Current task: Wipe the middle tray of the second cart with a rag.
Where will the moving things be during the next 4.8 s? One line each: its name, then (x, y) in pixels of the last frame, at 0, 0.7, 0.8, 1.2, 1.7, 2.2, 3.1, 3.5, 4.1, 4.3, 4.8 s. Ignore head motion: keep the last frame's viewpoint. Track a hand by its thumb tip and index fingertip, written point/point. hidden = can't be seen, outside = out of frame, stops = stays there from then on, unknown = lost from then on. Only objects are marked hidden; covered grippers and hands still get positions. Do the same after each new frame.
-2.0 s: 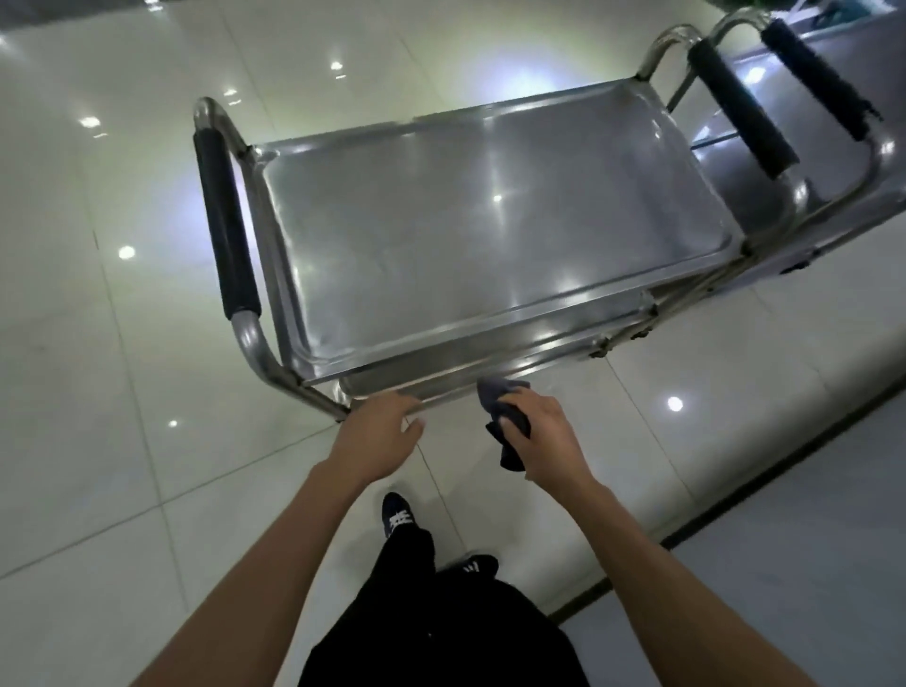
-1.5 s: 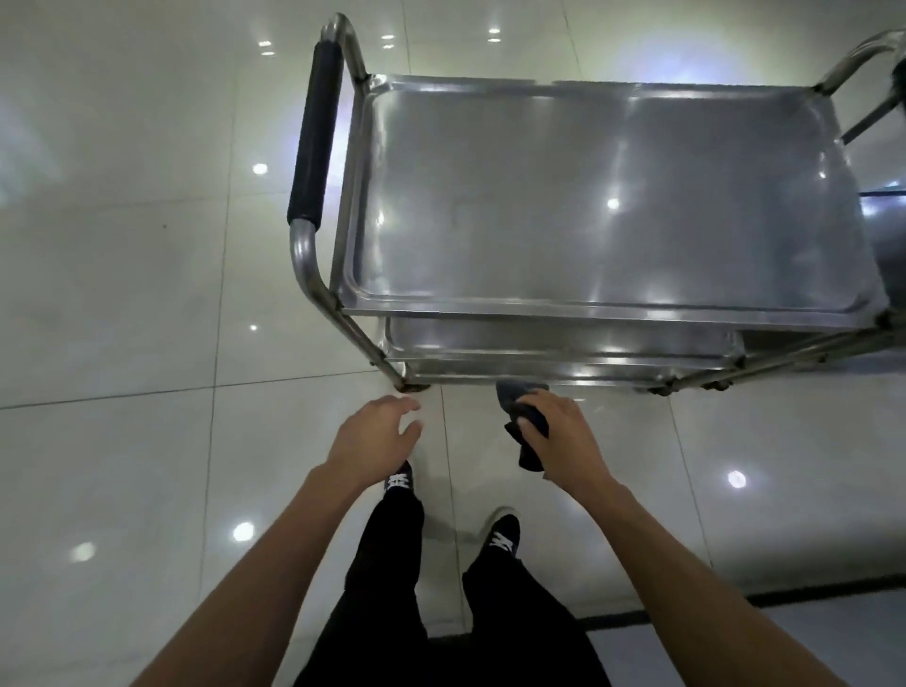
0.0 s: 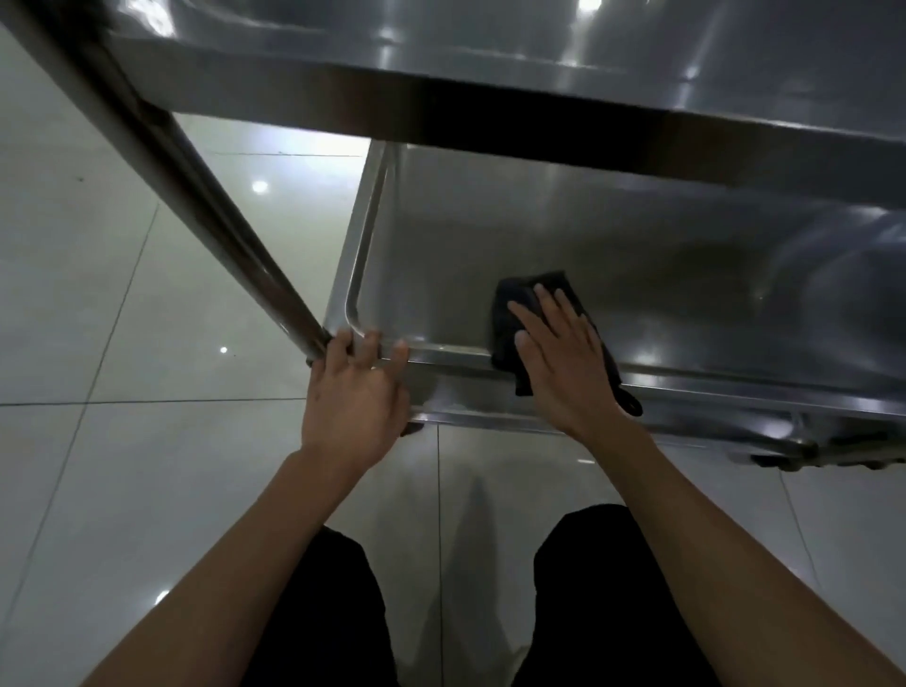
dark blue rag: (545, 329) (524, 320) (518, 318) (398, 291) (482, 305) (720, 341) (540, 290) (419, 251) (512, 250) (614, 260) (745, 284)
left hand: (396, 390)/(394, 350) (375, 376)/(368, 353) (371, 385)/(369, 355) (373, 396)/(369, 356) (382, 391)/(376, 359) (572, 371)/(561, 356) (445, 344)/(434, 334) (433, 355)/(426, 333) (461, 344)/(448, 331) (545, 333)/(535, 322) (554, 332)/(543, 317)
right hand: (527, 329)/(516, 299) (503, 319)/(505, 278) (498, 320)/(500, 277) (377, 305)/(365, 267) (460, 311)/(449, 275) (699, 343)/(705, 305) (521, 290)/(509, 259) (396, 259)/(383, 233) (489, 254)/(482, 223) (594, 259)/(593, 229) (730, 272)/(731, 245)

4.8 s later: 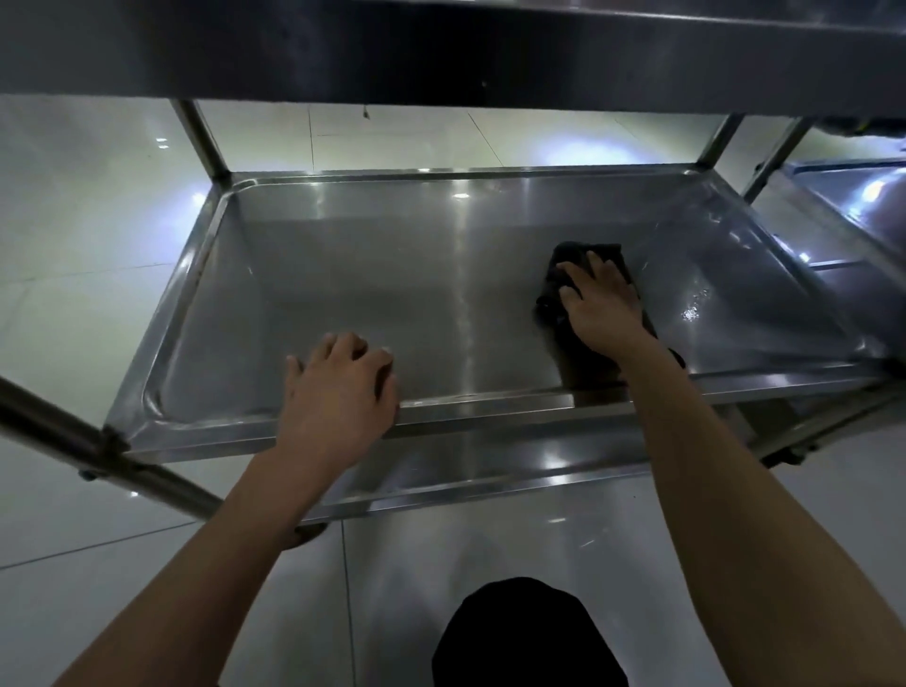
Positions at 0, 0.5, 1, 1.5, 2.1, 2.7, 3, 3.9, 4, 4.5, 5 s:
dark blue rag: (587, 296) (418, 290) (198, 292) (380, 300) (442, 354) (474, 350) (520, 338) (735, 330) (757, 329) (802, 333) (588, 309)
left hand: (391, 377)/(383, 364) (250, 383)/(249, 381) (233, 393)/(246, 372) (262, 387)/(269, 383) (391, 426)/(369, 404) (396, 429)/(373, 392) (478, 402)/(457, 392) (670, 369)/(652, 383) (673, 369)/(655, 382) (678, 382)/(654, 377) (536, 371)/(525, 365)
right hand: (568, 286)/(566, 264) (394, 293)/(402, 252) (164, 302)/(160, 265) (359, 307)/(366, 266) (426, 368)/(431, 320) (459, 366)/(448, 328) (506, 354)/(490, 316) (724, 335)/(703, 301) (746, 333)/(726, 299) (785, 335)/(777, 302) (568, 315)/(556, 282)

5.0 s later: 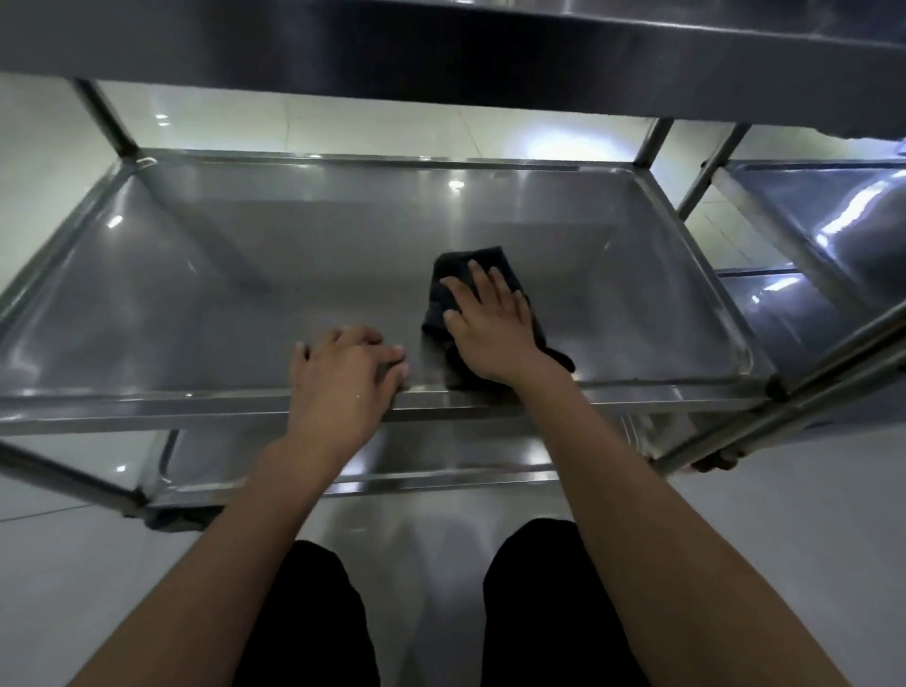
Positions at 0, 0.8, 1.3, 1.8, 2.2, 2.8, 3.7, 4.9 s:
dark blue rag: (477, 303) (583, 298) (697, 297) (533, 280) (401, 268) (578, 265) (580, 243) (635, 250)
left hand: (406, 364)/(401, 358) (463, 357)/(464, 352) (553, 370)/(530, 374) (393, 344)/(396, 337) (374, 362)/(385, 332) (516, 333)/(509, 322) (501, 320)/(497, 314) (545, 393)/(525, 366)
right hand: (453, 308)/(449, 274) (565, 298)/(560, 267) (676, 289)/(676, 262) (512, 282)/(505, 254) (378, 278)/(365, 253) (554, 268)/(552, 241) (559, 239)/(553, 220) (621, 235)/(623, 226)

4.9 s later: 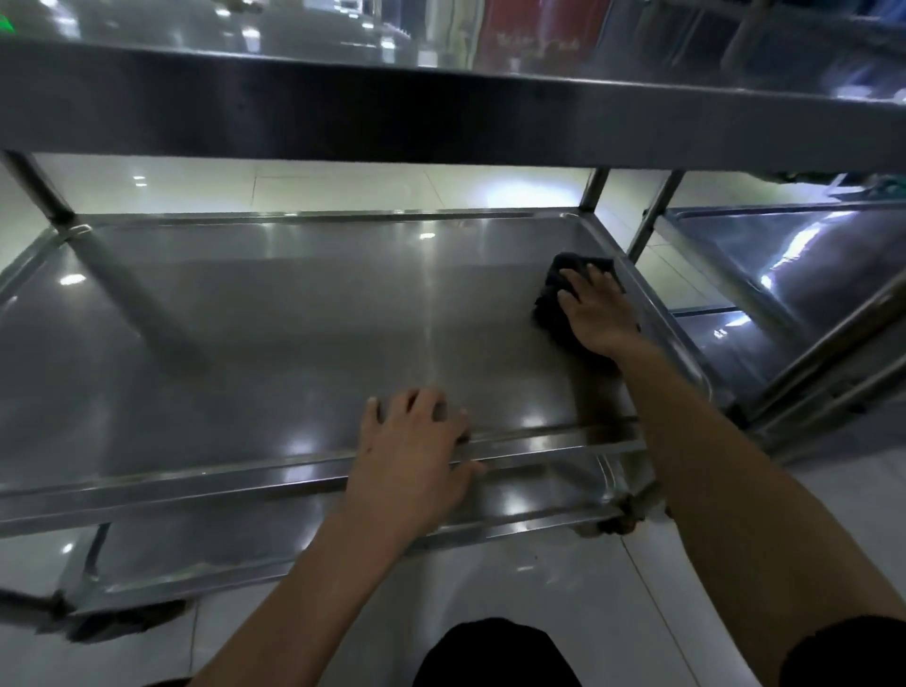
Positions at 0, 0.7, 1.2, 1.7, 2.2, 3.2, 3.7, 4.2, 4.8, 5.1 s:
dark blue rag: (580, 299) (637, 376) (546, 399) (422, 423) (332, 452) (282, 521) (255, 521) (147, 524) (358, 492) (406, 485)
left hand: (485, 460)/(465, 429) (507, 442)/(487, 414) (474, 457)/(467, 400) (334, 486)/(339, 434) (238, 514)/(247, 477) (159, 626)/(167, 585) (139, 626)/(147, 589) (127, 637)/(123, 591) (261, 584)/(264, 554) (263, 583)/(263, 558)
right hand: (563, 285)/(568, 275) (623, 381)/(621, 354) (515, 420)/(521, 383) (381, 465)/(397, 415) (317, 504)/(309, 458) (278, 532)/(278, 495) (238, 539)/(237, 502) (131, 551)/(119, 519) (348, 506)/(345, 475) (396, 497)/(395, 465)

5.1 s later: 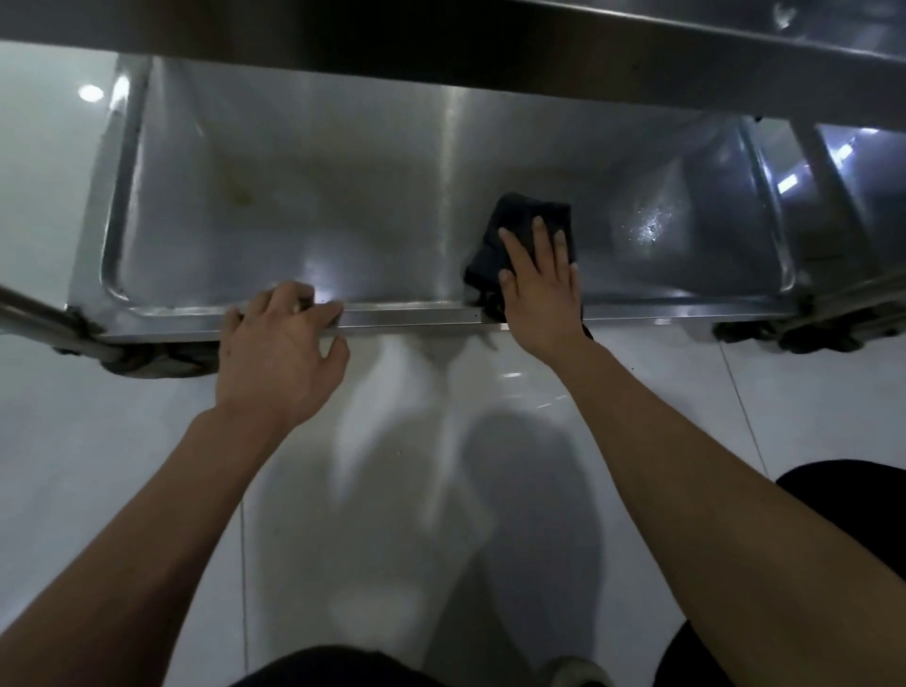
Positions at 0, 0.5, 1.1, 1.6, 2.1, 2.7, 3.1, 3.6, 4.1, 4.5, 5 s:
dark blue rag: (524, 255) (444, 234) (167, 197) (338, 189) (514, 199) (519, 257) (555, 252) (683, 254) (751, 255) (619, 236) (501, 208)
left hand: (338, 347)/(330, 318) (230, 314)/(228, 303) (219, 348)/(217, 296) (271, 305)/(264, 289) (384, 330)/(375, 283) (398, 330)/(375, 305) (501, 330)/(485, 320) (579, 335)/(566, 310) (582, 338)/(566, 312) (532, 309)/(522, 294) (482, 289)/(471, 277)
right hand: (509, 268)/(507, 226) (422, 241)/(423, 196) (151, 222)/(120, 185) (324, 203)/(314, 163) (500, 212)/(498, 176) (507, 279)/(492, 240) (545, 273)/(532, 235) (673, 266)/(665, 232) (734, 264)/(739, 230) (605, 247)/(599, 208) (492, 229)/(475, 191)

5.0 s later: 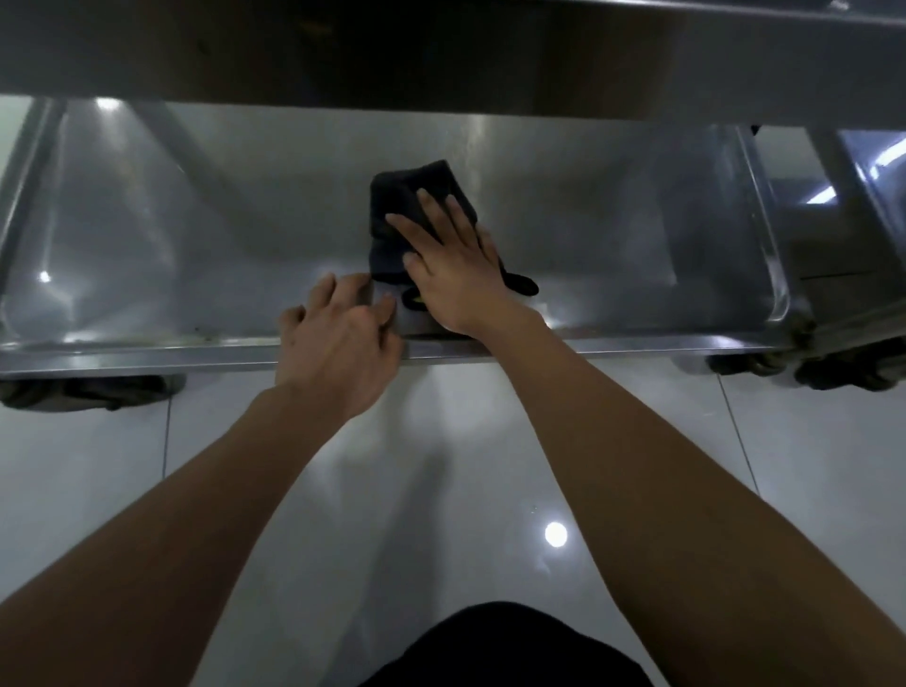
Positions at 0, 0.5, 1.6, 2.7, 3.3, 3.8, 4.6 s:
dark blue rag: (423, 229) (709, 241) (437, 198) (688, 273) (553, 312) (612, 336) outside
left hand: (388, 323)/(387, 307) (534, 339)/(521, 327) (462, 349)/(424, 298) (462, 356)/(430, 313) (450, 353)/(426, 328) (446, 373)/(440, 339) outside
right hand: (411, 253)/(395, 212) (696, 246)/(697, 207) (419, 215)/(404, 178) (671, 282)/(675, 245) (531, 369)/(533, 316) (605, 382)/(607, 329) outside

